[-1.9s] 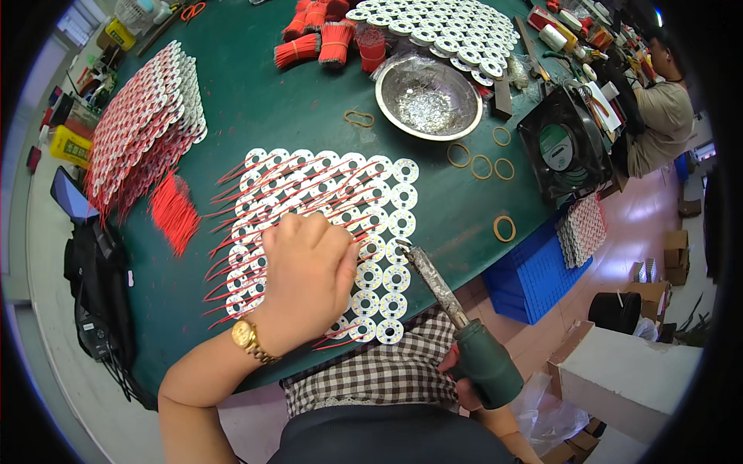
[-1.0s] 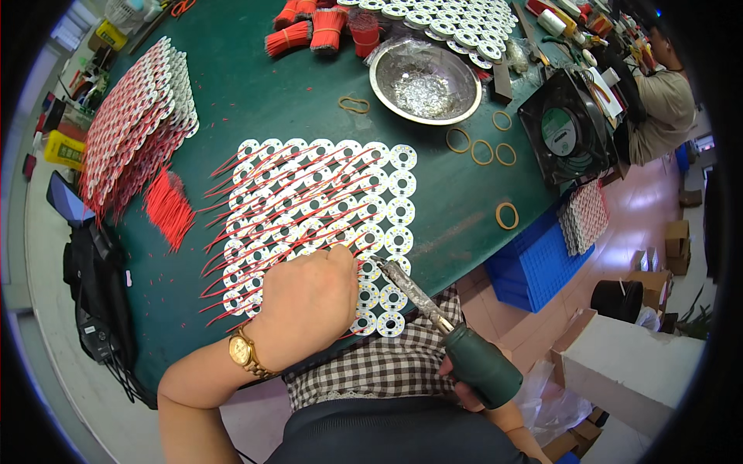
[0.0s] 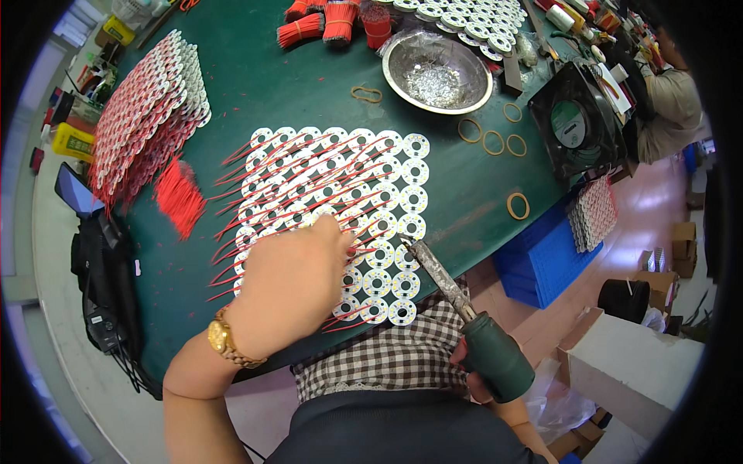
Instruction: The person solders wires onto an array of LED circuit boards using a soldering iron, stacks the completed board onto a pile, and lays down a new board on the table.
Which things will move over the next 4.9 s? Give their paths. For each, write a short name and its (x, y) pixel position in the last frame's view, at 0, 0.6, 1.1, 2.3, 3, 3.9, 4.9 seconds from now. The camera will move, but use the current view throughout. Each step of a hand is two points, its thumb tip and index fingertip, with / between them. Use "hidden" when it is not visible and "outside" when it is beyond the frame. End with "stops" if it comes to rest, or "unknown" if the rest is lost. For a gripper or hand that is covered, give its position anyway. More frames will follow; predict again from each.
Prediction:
soldering iron with green handle: (477, 327) (473, 324) (450, 325) (458, 336) (466, 321) (452, 329) (478, 339)
small bunch of red wires: (353, 249) (354, 259) (347, 253) (359, 261) (351, 271) (368, 290) (360, 275)
left hand: (352, 243)/(330, 252) (340, 267)/(345, 256) (348, 265)/(350, 251) (362, 271)/(358, 271) (356, 277)/(360, 262) (351, 288)/(372, 253) (349, 281)/(345, 284)
right hand: (448, 379)/(456, 343) (452, 368)/(454, 339) (440, 380)/(440, 349) (448, 383)/(450, 361) (447, 372)/(449, 344) (440, 376)/(442, 355) (451, 379)/(453, 358)

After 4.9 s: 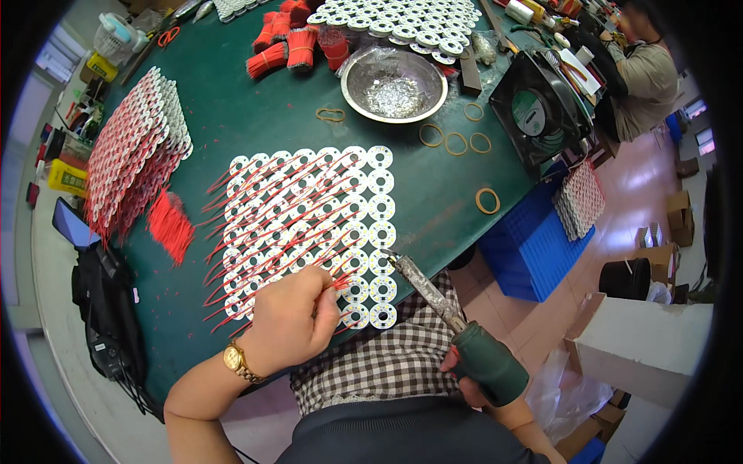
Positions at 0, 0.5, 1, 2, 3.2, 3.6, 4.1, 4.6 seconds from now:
soldering iron with green handle: (469, 336) (446, 346) (444, 348) (474, 326) (464, 341) (460, 352) (448, 356) (457, 359)
small bunch of red wires: (340, 283) (344, 286) (346, 286) (326, 291) (371, 308) (352, 299) stops
left hand: (331, 290)/(327, 293) (333, 294)/(331, 298) (335, 296)/(331, 300) (299, 293)/(289, 288) (356, 314)/(348, 304) (343, 303)/(330, 311) (347, 308)/(330, 315) (347, 308)/(327, 315)
right hand: (446, 379)/(445, 357) (440, 378)/(439, 369) (433, 390)/(435, 364) (458, 377)/(452, 344) (440, 386)/(440, 362) (441, 393)/(444, 366) (437, 390)/(443, 371) (441, 399)/(445, 375)

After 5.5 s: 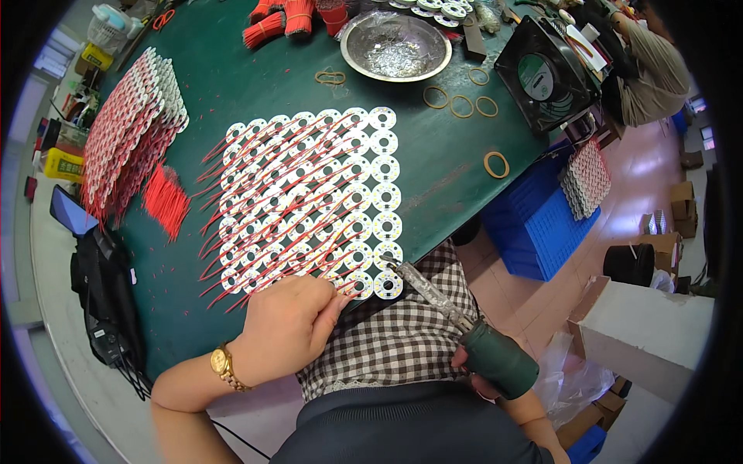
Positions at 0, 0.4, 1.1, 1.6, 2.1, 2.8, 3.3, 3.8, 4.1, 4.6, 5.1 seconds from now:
soldering iron with green handle: (476, 336) (486, 346) (476, 352) (472, 354) (487, 350) (481, 358) (473, 361) (490, 362) (489, 358) (476, 355) (473, 356)
small bunch of red wires: (347, 291) (377, 293) (375, 289) (377, 287) (377, 285) (377, 290) (380, 292) (382, 293) (357, 309) (390, 317) (388, 316)
left hand: (341, 306)/(330, 307) (370, 304)/(355, 306) (374, 299)/(350, 308) (373, 298)/(350, 303) (373, 299)/(351, 301) (373, 298)/(365, 304) (370, 299)/(363, 307) (373, 301)/(362, 308) (348, 333)/(330, 332) (367, 325)/(367, 315) (370, 320)/(363, 315)
right hand: (457, 379)/(456, 349) (466, 388)/(465, 362) (458, 386)/(462, 363) (461, 374)/(468, 364) (463, 372)/(470, 356) (459, 394)/(459, 368) stops

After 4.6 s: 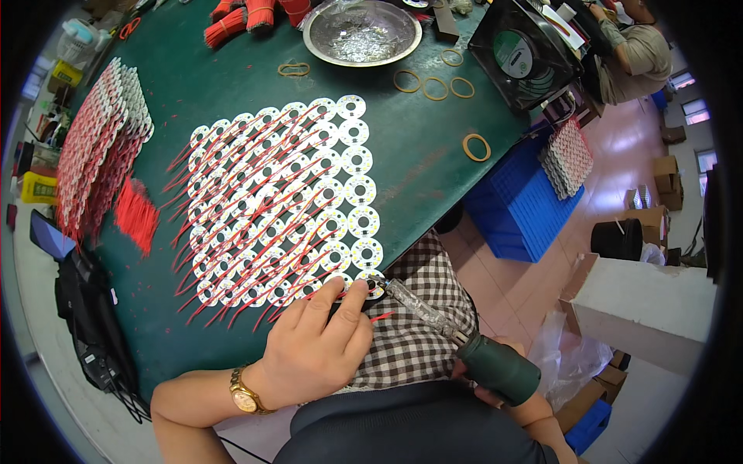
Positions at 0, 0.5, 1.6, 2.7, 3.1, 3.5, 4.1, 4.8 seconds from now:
soldering iron with green handle: (471, 347) (468, 348) (463, 336) (477, 326) (462, 330) (458, 328) (479, 320) (467, 311)
small bunch of red wires: (377, 318) (375, 316) (359, 272) (329, 261) (351, 260) (350, 261) (299, 254) (355, 238)
left hand: (353, 327)/(352, 317) (356, 323)/(348, 318) (347, 284)/(333, 294) (326, 270)/(313, 283) (344, 272)/(328, 286) (340, 276)/(330, 286) (289, 267)/(276, 284) (346, 250)/(333, 255)
right hand: (458, 392)/(456, 360) (458, 392)/(457, 363) (457, 377)/(453, 354) (453, 376)/(449, 344) (452, 371)/(450, 347) (446, 363)/(448, 344) (457, 368)/(454, 335) (458, 340)/(452, 332)

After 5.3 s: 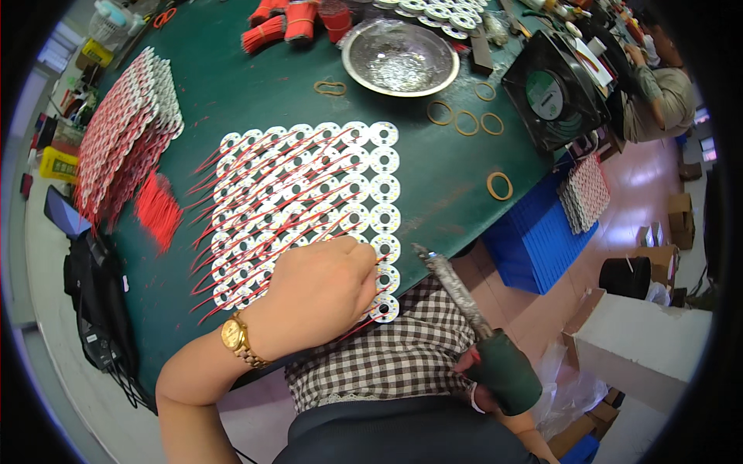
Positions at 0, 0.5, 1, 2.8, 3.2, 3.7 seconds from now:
soldering iron with green handle: (490, 343) (497, 314) (482, 315) (473, 337) (485, 328) (469, 319)
small bunch of red wires: (378, 261) (202, 205) (190, 228) hidden hidden hidden
left hand: (371, 273)/(356, 275) (202, 214)/(191, 216) (187, 239)/(181, 236) (362, 261)/(358, 260) (305, 233)/(301, 234) (374, 229)/(366, 232)
right hand: (457, 389)/(459, 359) (489, 367)/(476, 321) (471, 366)/(465, 320) (455, 372)/(454, 355) (454, 371)/(463, 341) (449, 370)/(456, 341)

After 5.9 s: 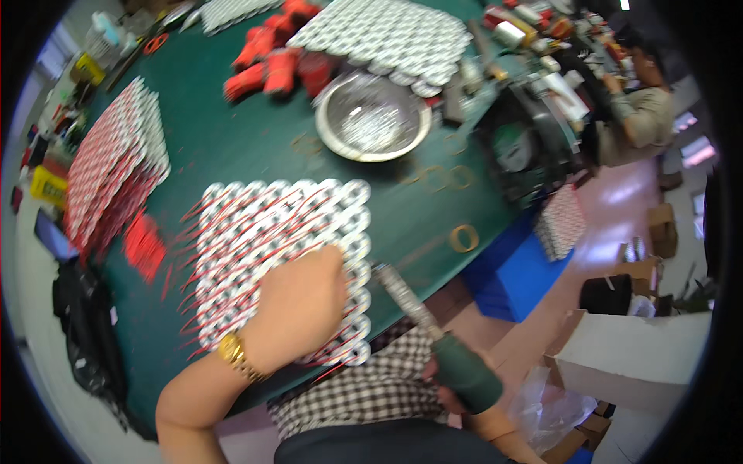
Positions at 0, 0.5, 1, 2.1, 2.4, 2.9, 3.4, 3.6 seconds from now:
soldering iron with green handle: (446, 346) (424, 321) (440, 305) (435, 324) (432, 326) (451, 322) stops
single red wire: (167, 281) (167, 281) (167, 281) (167, 281) (167, 281) (167, 281) (183, 277) (178, 270)
left hand: (342, 275)/(333, 274) (297, 255)/(294, 244) (347, 253)/(338, 253) (341, 259)/(335, 260) (342, 260)/(336, 259) (342, 262)/(337, 260) (179, 286)/(172, 285) (175, 278)/(169, 277)
right hand: (422, 372)/(426, 364) (422, 360)/(416, 345) (433, 352)/(419, 327) (425, 373)/(423, 344) (422, 375)/(423, 343) (437, 382)/(433, 333) (447, 374)/(441, 325) (449, 374)/(441, 328)

